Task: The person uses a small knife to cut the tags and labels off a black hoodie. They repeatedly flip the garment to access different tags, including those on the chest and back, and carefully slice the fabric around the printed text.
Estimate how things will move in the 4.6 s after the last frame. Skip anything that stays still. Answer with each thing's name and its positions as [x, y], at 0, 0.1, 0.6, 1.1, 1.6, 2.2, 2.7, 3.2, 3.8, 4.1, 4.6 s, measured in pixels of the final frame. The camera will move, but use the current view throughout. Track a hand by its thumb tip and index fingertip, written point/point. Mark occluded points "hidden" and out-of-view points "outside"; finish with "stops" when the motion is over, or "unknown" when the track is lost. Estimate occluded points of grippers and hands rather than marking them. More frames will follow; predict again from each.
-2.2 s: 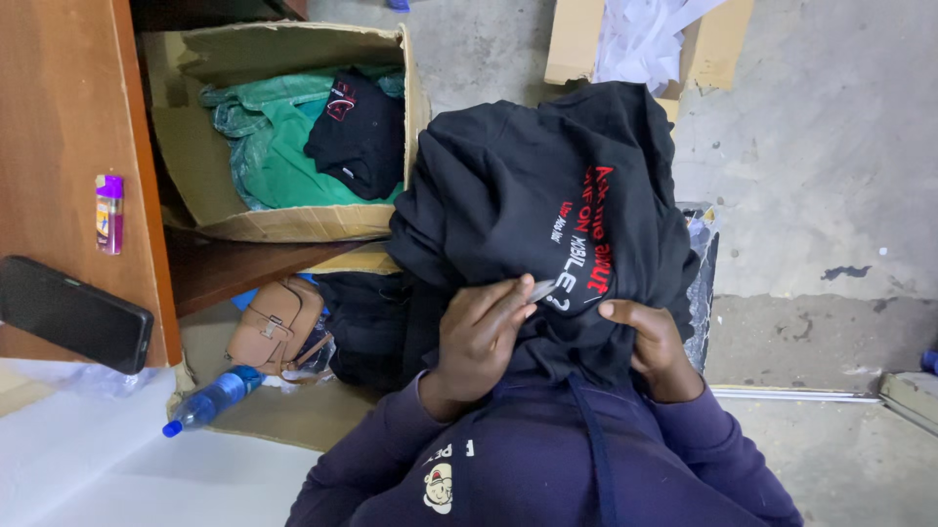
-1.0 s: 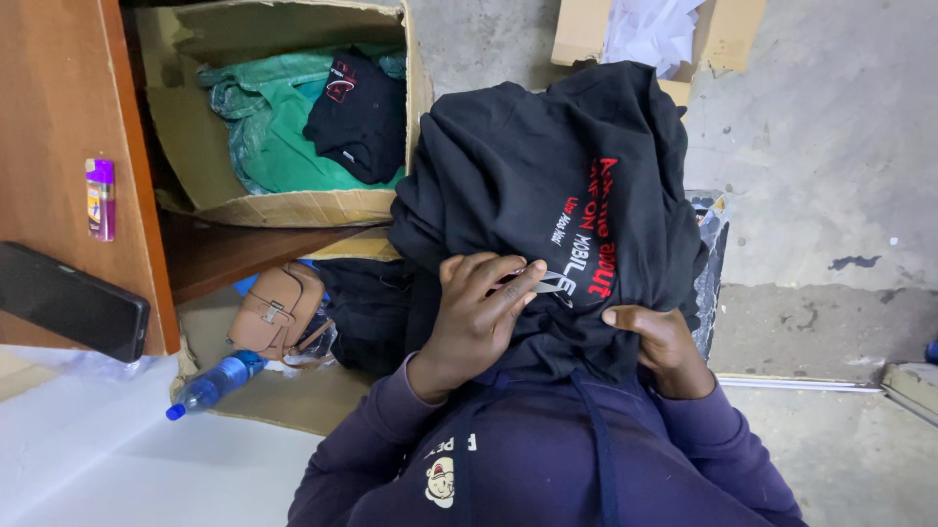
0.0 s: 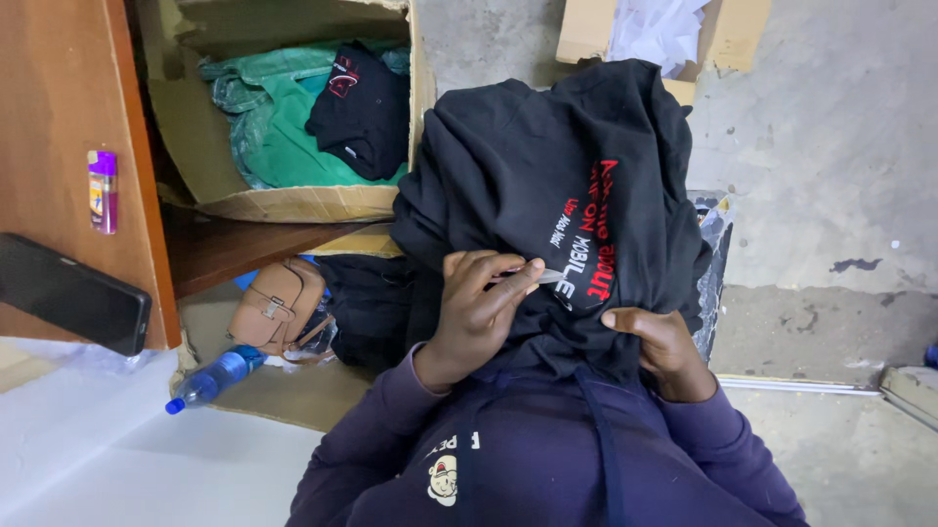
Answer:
left hand: [533, 293]/[546, 273] [533, 293]/[546, 277] [538, 295]/[546, 267] [548, 292]/[558, 265] [548, 292]/[560, 267] [541, 285]/[552, 267] [542, 285]/[550, 267] [545, 297]/[556, 270] [551, 296]/[557, 268] [552, 297]/[560, 272] [545, 289]/[554, 270]
right hand: [609, 336]/[604, 308] [607, 327]/[600, 298] [606, 313]/[609, 286] [598, 319]/[606, 286] [598, 322]/[603, 288] [593, 326]/[597, 291] [610, 322]/[602, 295] [608, 308]/[611, 283] [606, 310]/[607, 295] [604, 310]/[604, 293] [606, 318]/[606, 298]

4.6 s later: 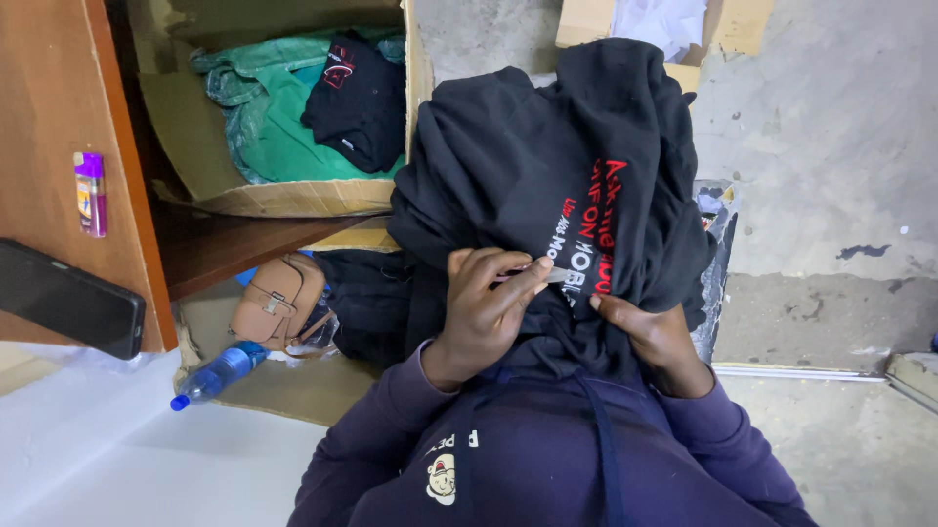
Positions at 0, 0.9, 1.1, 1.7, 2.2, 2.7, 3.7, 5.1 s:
small thread snips with pink handle: [551, 272] [553, 265] [551, 266] [552, 267] [546, 266] [541, 260] [534, 257] [527, 253]
left hand: [543, 289]/[553, 270] [549, 288]/[554, 262] [549, 287]/[556, 261] [548, 288]/[557, 264] [540, 279]/[550, 268] [537, 281]/[540, 253] [532, 278]/[538, 249] [524, 273]/[531, 250]
right hand: [607, 314]/[607, 293] [608, 306]/[608, 283] [608, 306]/[607, 287] [610, 311]/[606, 292] [602, 315]/[600, 293] [607, 351]/[598, 323] [600, 328]/[594, 292] [593, 341]/[585, 311]

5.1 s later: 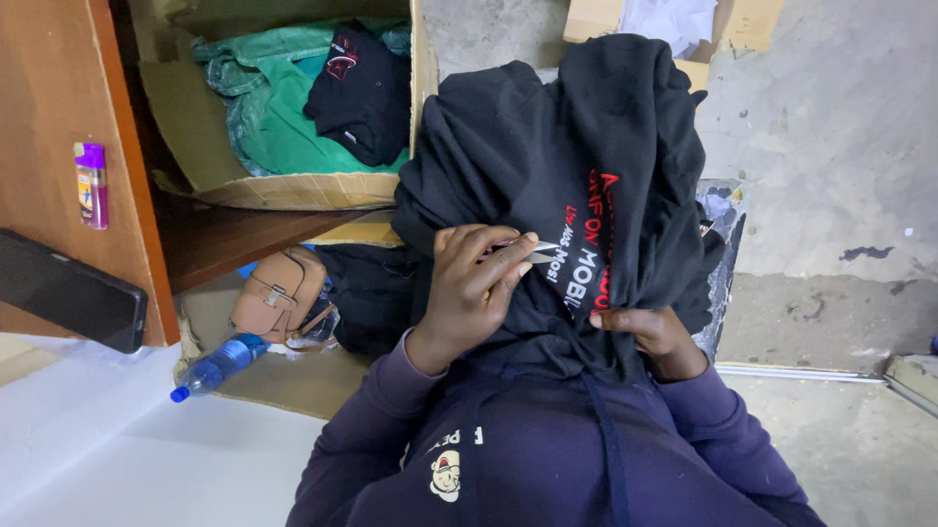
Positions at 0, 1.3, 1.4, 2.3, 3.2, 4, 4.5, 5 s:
small thread snips with pink handle: [535, 252] [532, 268] [559, 287] [615, 320] [578, 268] stops
black shirt with red and white lettering: [582, 215] [585, 205] [590, 204] [611, 193] [600, 227] stops
left hand: [531, 272]/[540, 249] [548, 294]/[538, 240] [585, 338]/[581, 264] [616, 326]/[650, 316] [573, 294]/[585, 257] [569, 292]/[581, 257] stops
right hand: [597, 341]/[589, 311] [596, 306]/[598, 268] [620, 240]/[595, 241] [680, 213]/[632, 174] [641, 271]/[638, 231] [640, 268]/[649, 227] [634, 271]/[644, 230] [633, 274]/[639, 236]

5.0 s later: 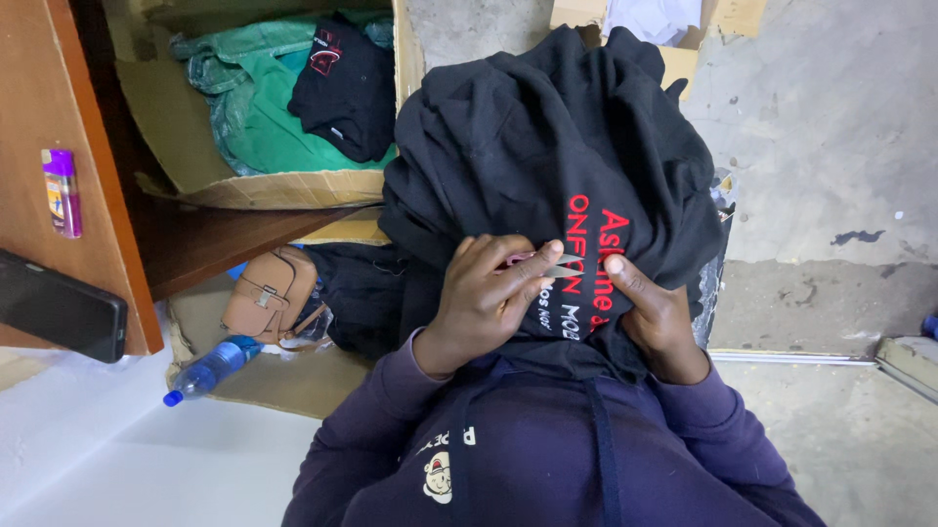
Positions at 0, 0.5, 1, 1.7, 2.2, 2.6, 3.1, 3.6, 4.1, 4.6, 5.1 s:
small thread snips with pink handle: [554, 266] [547, 264] [556, 273] [558, 277] [561, 276] [564, 278] [559, 277] [565, 298] stops
left hand: [550, 286]/[562, 258] [541, 284]/[550, 258] [553, 293]/[566, 266] [555, 300]/[567, 271] [559, 296]/[569, 266] [554, 298]/[569, 277] [551, 293]/[565, 275] [562, 320]/[569, 287] [569, 329]/[567, 297] stops
right hand: [618, 270]/[623, 231] [602, 276]/[610, 237] [638, 263]/[635, 231] [639, 263]/[635, 230] [639, 265]/[633, 236] [636, 268]/[633, 237] [635, 271]/[638, 235] [623, 272]/[627, 232] [623, 259]/[623, 234] stops

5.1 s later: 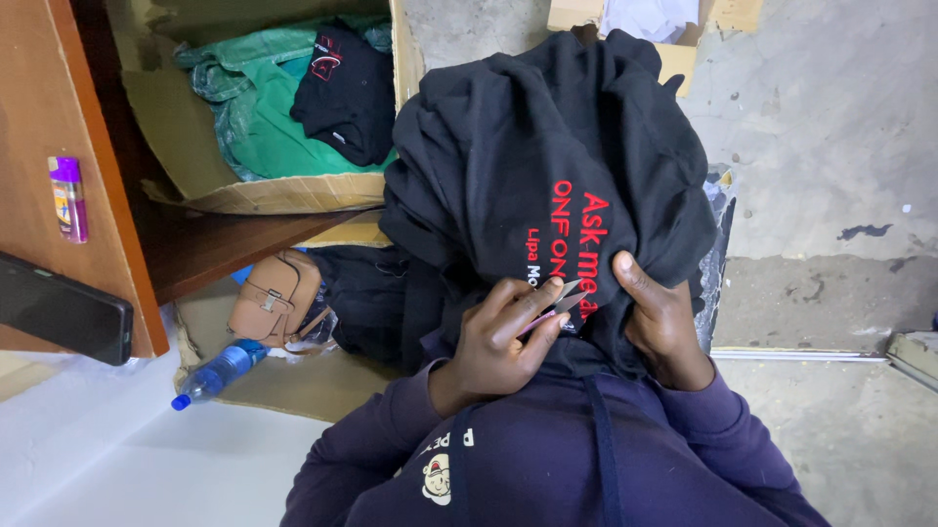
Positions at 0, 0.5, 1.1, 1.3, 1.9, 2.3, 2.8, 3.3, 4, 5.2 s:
small thread snips with pink handle: [560, 300] [565, 299] [559, 291] [558, 293] [565, 298] [565, 296] [560, 291] [578, 317] [623, 391] hidden
black shirt with red and white lettering: [570, 214] [569, 214] [571, 214] [572, 214] [573, 209] [571, 210] [570, 210] [588, 203] [581, 192] [571, 225]
left hand: [565, 321]/[565, 292] [569, 321]/[572, 296] [562, 311]/[563, 286] [564, 310]/[568, 289] [566, 319]/[571, 290] [562, 312]/[571, 296] [559, 308]/[568, 290] [576, 339]/[584, 307] [622, 409]/[673, 385] [595, 366]/[648, 356]
right hand: [621, 256]/[619, 229] [615, 261]/[613, 233] [611, 263]/[613, 231] [613, 263]/[616, 230] [619, 246]/[624, 221] [614, 254]/[616, 230] [615, 256]/[613, 226] [663, 283]/[648, 249] [675, 241]/[620, 224] [664, 224]/[608, 219]

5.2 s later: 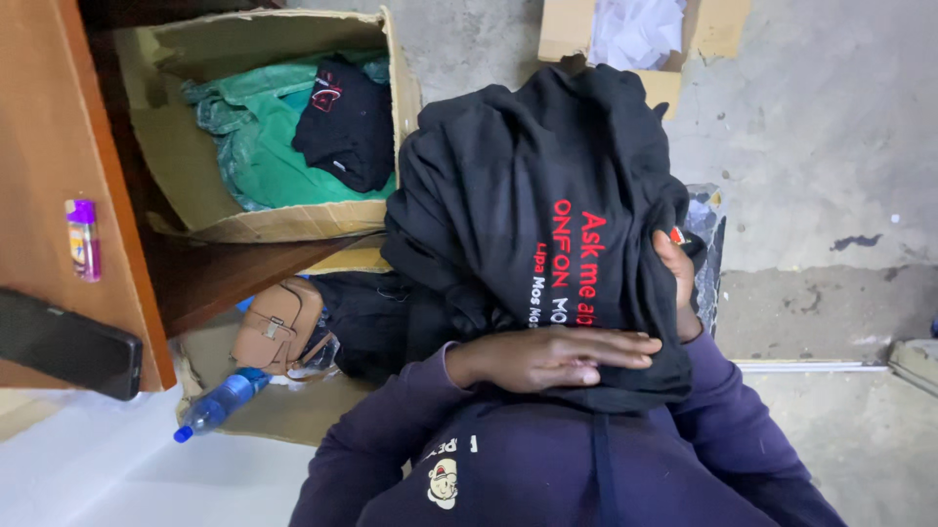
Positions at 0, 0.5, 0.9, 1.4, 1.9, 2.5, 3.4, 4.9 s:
small thread snips with pink handle: hidden [358, 223] [360, 291] [308, 305] [633, 378] [403, 171] [228, 169] [531, 315]
black shirt with red and white lettering: [572, 249] [653, 222] [623, 203] [555, 228] hidden hidden hidden hidden
black polo shirt with red M logo: [366, 319] [366, 319] [359, 315] [340, 311] [489, 222] [545, 220] [466, 241] [560, 255]
left hand: [600, 388]/[651, 376] [379, 232]/[404, 222] [381, 281]/[367, 279] [326, 302]/[329, 320] [628, 405]/[640, 376] [434, 180]/[420, 174] [309, 138]/[287, 119] [528, 336]/[535, 312]
right hand: [661, 246]/[607, 242] [756, 204]/[727, 182] [751, 182]/[747, 169] [538, 342]/[522, 292] [580, 284]/[558, 280] [585, 392]/[602, 326] [563, 263]/[549, 232] [581, 312]/[578, 291]

